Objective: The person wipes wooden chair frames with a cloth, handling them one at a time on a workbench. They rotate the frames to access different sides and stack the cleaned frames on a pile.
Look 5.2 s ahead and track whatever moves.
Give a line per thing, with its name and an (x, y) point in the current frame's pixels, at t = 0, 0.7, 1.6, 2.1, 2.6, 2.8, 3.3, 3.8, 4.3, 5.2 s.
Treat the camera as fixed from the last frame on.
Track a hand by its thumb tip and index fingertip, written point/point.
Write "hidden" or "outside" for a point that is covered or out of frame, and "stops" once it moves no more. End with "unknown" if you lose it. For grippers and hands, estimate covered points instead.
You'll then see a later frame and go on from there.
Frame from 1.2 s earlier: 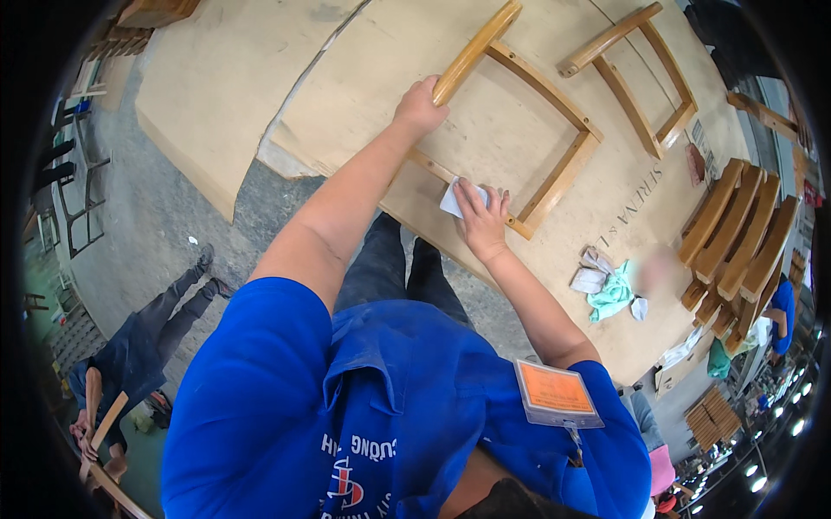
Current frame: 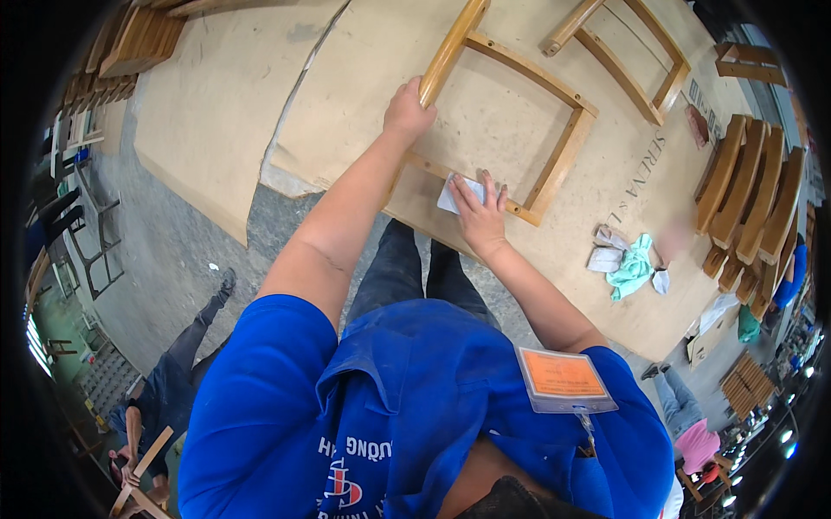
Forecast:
wooden chair side frame: (491, 119) (489, 119) (486, 118) (483, 120) (480, 122) (480, 122) (485, 122) (491, 131) (483, 120) (488, 174)
small white sanding sheet: (460, 193) (445, 189) (448, 183) (520, 220) (518, 226) (493, 211) (528, 235) (570, 192) (589, 126) (562, 225)
left hand: (430, 106)/(419, 78) (427, 104)/(419, 78) (425, 102)/(411, 75) (425, 104)/(411, 79) (421, 101)/(408, 78) (422, 103)/(410, 80) (428, 104)/(418, 87) (439, 129)/(432, 122) (461, 171)/(454, 164) (426, 111)/(419, 91)
right hand: (459, 210)/(446, 180) (454, 209)/(443, 183) (461, 203)/(447, 175) (518, 235)/(517, 210) (507, 230)/(502, 204) (498, 235)/(491, 209) (520, 245)/(521, 216) (557, 186)/(556, 184) (586, 152)/(589, 112) (558, 240)/(559, 217)

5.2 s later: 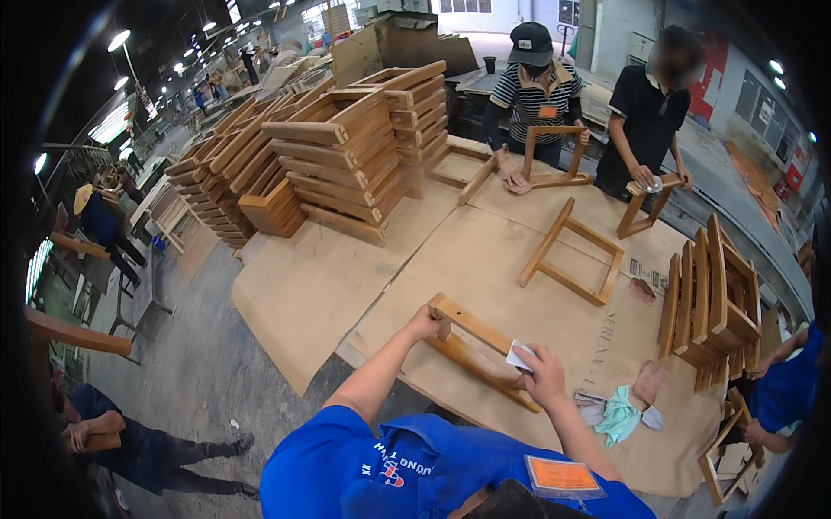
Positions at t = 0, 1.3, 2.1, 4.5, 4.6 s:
wooden chair side frame: (483, 348) (493, 347) (479, 343) (524, 354) (522, 354)
small white sanding sheet: (522, 356) (516, 395) (504, 382) hidden hidden
left hand: (450, 320)/(447, 311) (458, 305)/(455, 296) (438, 308)/(438, 301) (559, 324)/(553, 309) (561, 325)/(555, 308)
right hand: (524, 369)/(517, 348) (499, 407)/(505, 391) (506, 391)/(505, 377) (485, 373)/(484, 374) (479, 370)/(478, 370)

